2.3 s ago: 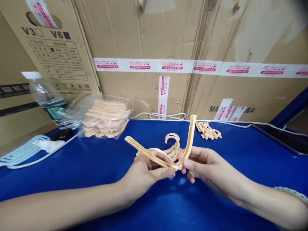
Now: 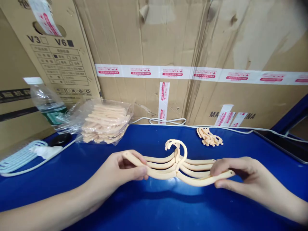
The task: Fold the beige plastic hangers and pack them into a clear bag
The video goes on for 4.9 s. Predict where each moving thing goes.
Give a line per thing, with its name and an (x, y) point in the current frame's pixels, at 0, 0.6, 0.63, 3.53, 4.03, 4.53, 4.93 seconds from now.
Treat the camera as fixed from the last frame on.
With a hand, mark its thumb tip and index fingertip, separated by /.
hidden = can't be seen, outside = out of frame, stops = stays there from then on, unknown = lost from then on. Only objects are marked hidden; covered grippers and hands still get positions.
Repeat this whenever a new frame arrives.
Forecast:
beige folding hanger: (177, 172) (176, 174) (177, 173) (165, 140) stops
left hand: (151, 168)/(146, 167) (154, 188)/(163, 174) (157, 190)/(166, 170) unknown
right hand: (213, 183)/(213, 181) (206, 186)/(194, 159) (204, 186)/(193, 157) (182, 144)/(174, 145) (185, 141)/(179, 142) (183, 143)/(178, 145) (183, 142)/(178, 144)

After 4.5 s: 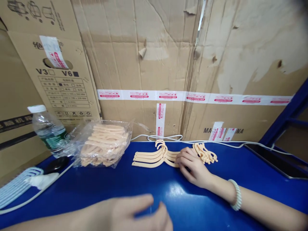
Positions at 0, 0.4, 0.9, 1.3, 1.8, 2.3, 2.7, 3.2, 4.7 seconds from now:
beige folding hanger: (164, 160) (164, 160) (164, 158) (164, 158) (164, 157) (164, 156) (164, 157) (165, 158) (161, 153)
beige hanger end piece: hidden hidden hidden hidden hidden hidden (204, 157) (203, 157) (190, 143)
left hand: outside (152, 167)/(154, 171) (151, 167)/(155, 168) (151, 168)/(156, 167) (152, 168)/(156, 169) (153, 171)/(159, 171) (150, 166)/(158, 162) (150, 166)/(155, 161) (148, 160)/(153, 159)
right hand: (181, 164)/(176, 166) (181, 163)/(176, 166) (179, 163)/(176, 166) (180, 161)/(175, 163) (178, 172)/(173, 174) (184, 166)/(178, 166) (206, 161)/(199, 155) (204, 163)/(197, 159) (197, 153)/(198, 152)

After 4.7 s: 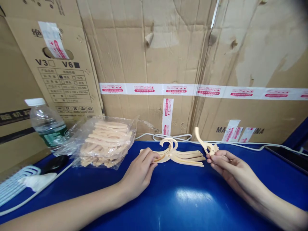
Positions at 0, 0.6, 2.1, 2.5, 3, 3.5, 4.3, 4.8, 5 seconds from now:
beige folding hanger: (170, 155) (169, 158) (173, 163) (173, 165) (173, 163) (172, 164) (173, 155) (173, 186) (175, 187)
beige hanger end piece: (205, 144) (221, 156) (220, 158) (220, 159) (218, 158) (217, 158) (226, 157) (236, 192) (241, 196)
left hand: (155, 162)/(161, 162) (155, 161)/(161, 162) (157, 166)/(167, 165) (158, 168)/(168, 167) (156, 166)/(167, 166) (157, 168)/(168, 166) (160, 167)/(166, 163) (152, 188)/(160, 187) (151, 193)/(159, 195)
right hand: (216, 157)/(215, 155) (213, 160)/(211, 161) (208, 169)/(214, 170) (208, 170)/(215, 172) (211, 164)/(213, 170) (211, 165)/(212, 171) (219, 159)/(215, 161) (242, 192)/(239, 188) (248, 201)/(246, 193)

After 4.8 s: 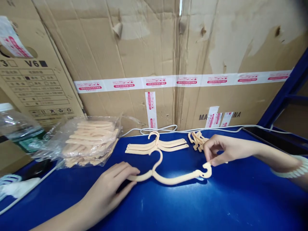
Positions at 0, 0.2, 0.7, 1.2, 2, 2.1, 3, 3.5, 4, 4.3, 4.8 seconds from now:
beige folding hanger: (157, 146) (157, 146) (157, 146) (157, 146) (157, 146) (157, 146) (157, 146) (156, 147) (155, 145) (154, 139) (153, 140)
left hand: (133, 177)/(141, 174) (132, 181)/(140, 182) (131, 178)/(138, 177) (131, 176)/(137, 177) (130, 176)/(136, 177) (130, 175)/(136, 176) (128, 165)/(133, 163) (128, 156)/(135, 153) (130, 158)/(134, 158) (130, 157)/(131, 158) (130, 160)/(130, 160)
right hand: (211, 168)/(211, 165) (216, 174)/(217, 168) (211, 171)/(215, 168) (213, 168)/(220, 166) (216, 171)/(219, 168) (216, 171)/(219, 168) (216, 171)/(221, 167) (203, 149)/(198, 148) (203, 149)/(201, 149) (201, 142)/(200, 142) (204, 129)/(200, 130)

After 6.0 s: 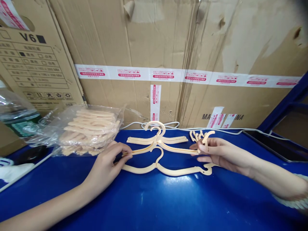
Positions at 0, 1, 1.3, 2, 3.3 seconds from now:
beige folding hanger: (158, 142) (162, 152) (160, 141) (158, 164) (157, 164)
beige hanger end piece: (205, 140) (207, 139) (207, 139) (212, 151) (211, 171)
left hand: (131, 154)/(130, 154) (130, 155)/(131, 159) (132, 157)/(133, 158) (122, 172)/(130, 172) (122, 176)/(131, 169)

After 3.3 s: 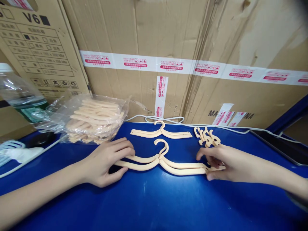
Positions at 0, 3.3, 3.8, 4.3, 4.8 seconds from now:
beige hanger end piece: (215, 167) (217, 156) stops
left hand: (126, 165)/(135, 160) (130, 168)/(135, 162) (141, 143)/(147, 140) (146, 135)/(149, 136) (147, 133)/(148, 137)

